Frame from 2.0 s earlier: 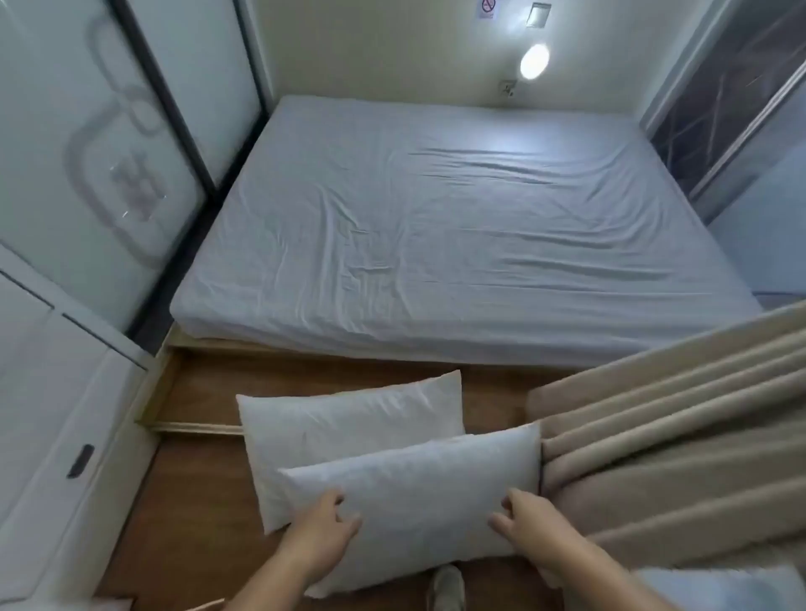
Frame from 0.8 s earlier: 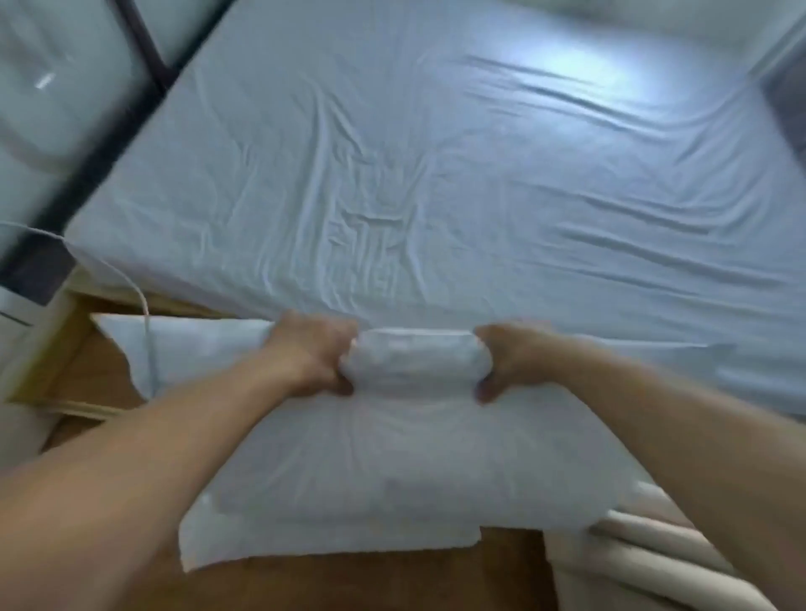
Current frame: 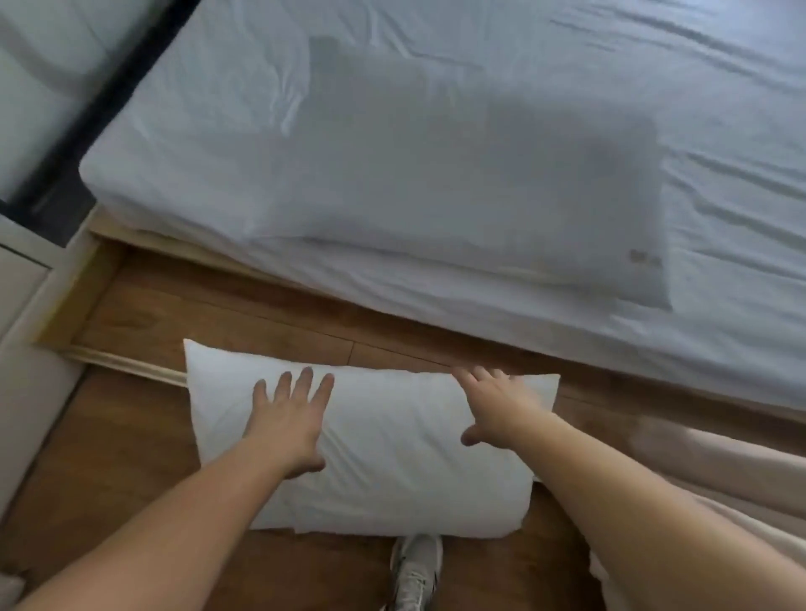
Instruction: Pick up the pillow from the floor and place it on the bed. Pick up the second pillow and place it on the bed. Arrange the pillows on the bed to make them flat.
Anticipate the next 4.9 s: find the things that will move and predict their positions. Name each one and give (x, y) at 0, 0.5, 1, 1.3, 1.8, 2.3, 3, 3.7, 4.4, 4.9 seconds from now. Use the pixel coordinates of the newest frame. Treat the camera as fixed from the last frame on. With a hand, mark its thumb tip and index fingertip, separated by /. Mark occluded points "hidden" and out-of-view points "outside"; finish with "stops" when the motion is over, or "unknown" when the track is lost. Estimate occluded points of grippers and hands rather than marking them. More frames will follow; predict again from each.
white pillow: (472, 176) (472, 176) (472, 176) (472, 176) (472, 176) (472, 176) (456, 205) (522, 48) (503, 24) (492, 10)
white pillow: (371, 451) (375, 462) (418, 150) (411, 151) (417, 179) outside outside outside outside outside
left hand: (323, 453)/(325, 366) (337, 451)/(340, 424) (328, 12)/outside (379, 145)/(394, 28) (387, 48)/(388, 65) outside (415, 114)/(415, 102) outside outside outside
right hand: (459, 438)/(456, 363) (429, 450)/(430, 427) (554, 46)/(553, 29) (491, 96)/(510, 20) (469, 96)/(461, 102) outside (489, 129)/(492, 118) outside outside outside

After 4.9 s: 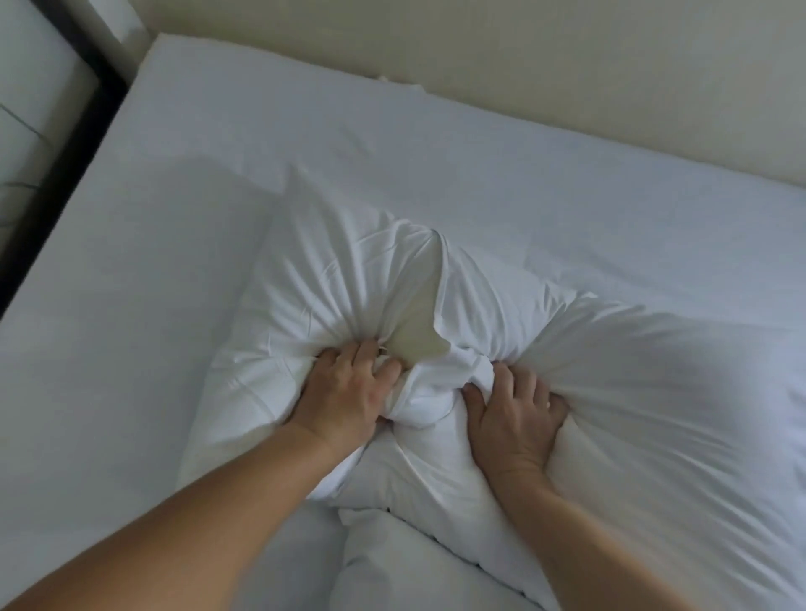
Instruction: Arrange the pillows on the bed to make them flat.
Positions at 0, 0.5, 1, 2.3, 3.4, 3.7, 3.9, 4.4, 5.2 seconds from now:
white pillow: (479, 397) (459, 443) (448, 426) (222, 253) (233, 388) (193, 399) (216, 376) (198, 394) (193, 366)
left hand: (358, 427)/(374, 382) (399, 438)/(385, 288) outside/(554, 518) unknown
right hand: (467, 382)/(494, 378) (657, 438)/(749, 421) (762, 523)/(767, 543) (779, 53)/(599, 200) outside (212, 367)/(257, 252) (292, 376)/(290, 264) (213, 346)/(238, 351) (258, 385)/(276, 410)

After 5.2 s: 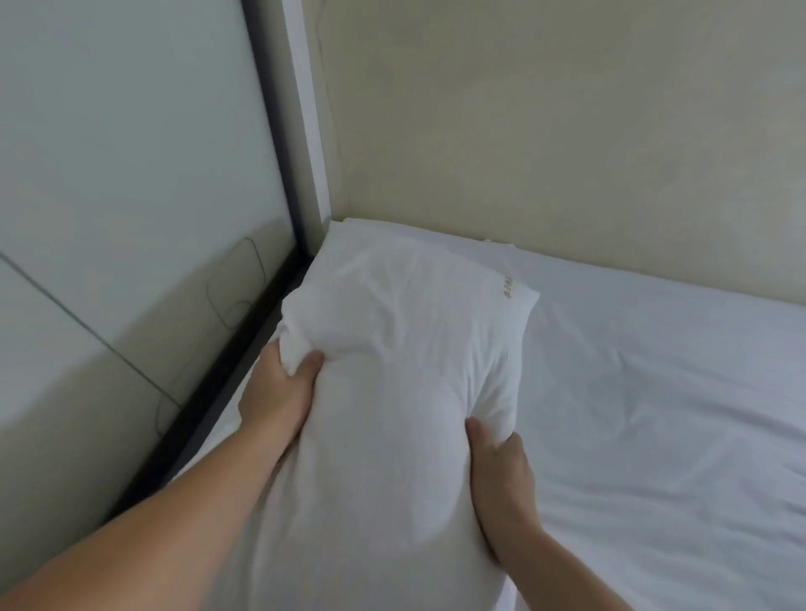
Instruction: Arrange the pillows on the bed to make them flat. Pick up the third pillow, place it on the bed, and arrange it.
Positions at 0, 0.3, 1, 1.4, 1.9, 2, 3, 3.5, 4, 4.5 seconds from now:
white pillow: (390, 422) (401, 402) (421, 396) (410, 406) (427, 416) stops
left hand: (319, 350)/(290, 342) (302, 269)/(300, 263) (343, 417)/(298, 431) (378, 447)/(346, 385) outside outside outside unknown
right hand: (478, 417)/(483, 444) (524, 312)/(527, 339) (517, 411)/(541, 453) (565, 489)/(615, 477) outside outside outside unknown

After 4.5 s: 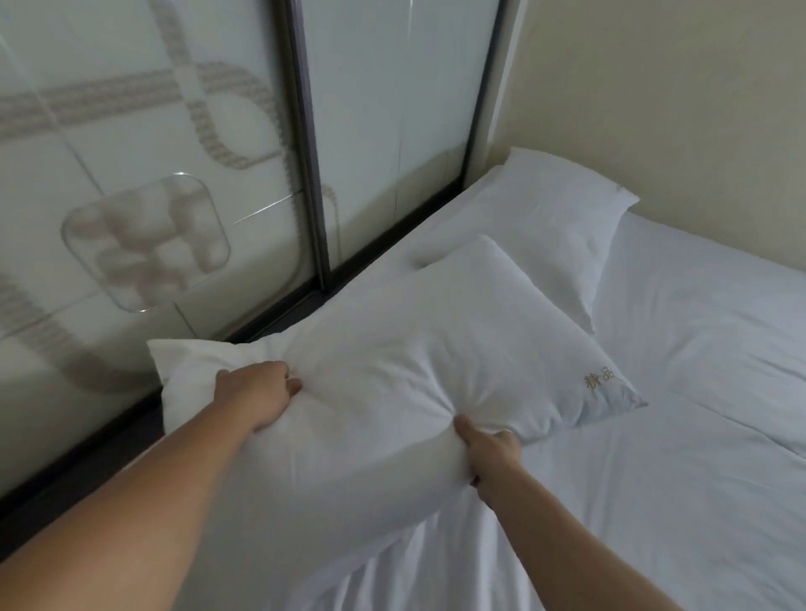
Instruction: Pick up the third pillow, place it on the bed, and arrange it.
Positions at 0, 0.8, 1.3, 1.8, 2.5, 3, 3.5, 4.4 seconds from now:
white pillow: (371, 416) (355, 456) (343, 460) (336, 463) (444, 256) stops
white pillow: (548, 227) (548, 227) (548, 227) (548, 227) (548, 227) (524, 233) (533, 225) (445, 198)
left hand: (299, 374)/(284, 388) (241, 453)/(191, 446) (202, 437)/(171, 451) (344, 419)/(328, 376) (459, 320)/(442, 285) (514, 223)/(494, 206) (520, 218)/(502, 202) (384, 345)/(379, 312)
right hand: (452, 416)/(469, 435) (481, 448)/(478, 475) (470, 478)/(464, 492) (381, 413)/(398, 371) (558, 305)/(584, 287) (516, 209)/(525, 192) (547, 240)/(559, 231) (544, 372)/(566, 357)

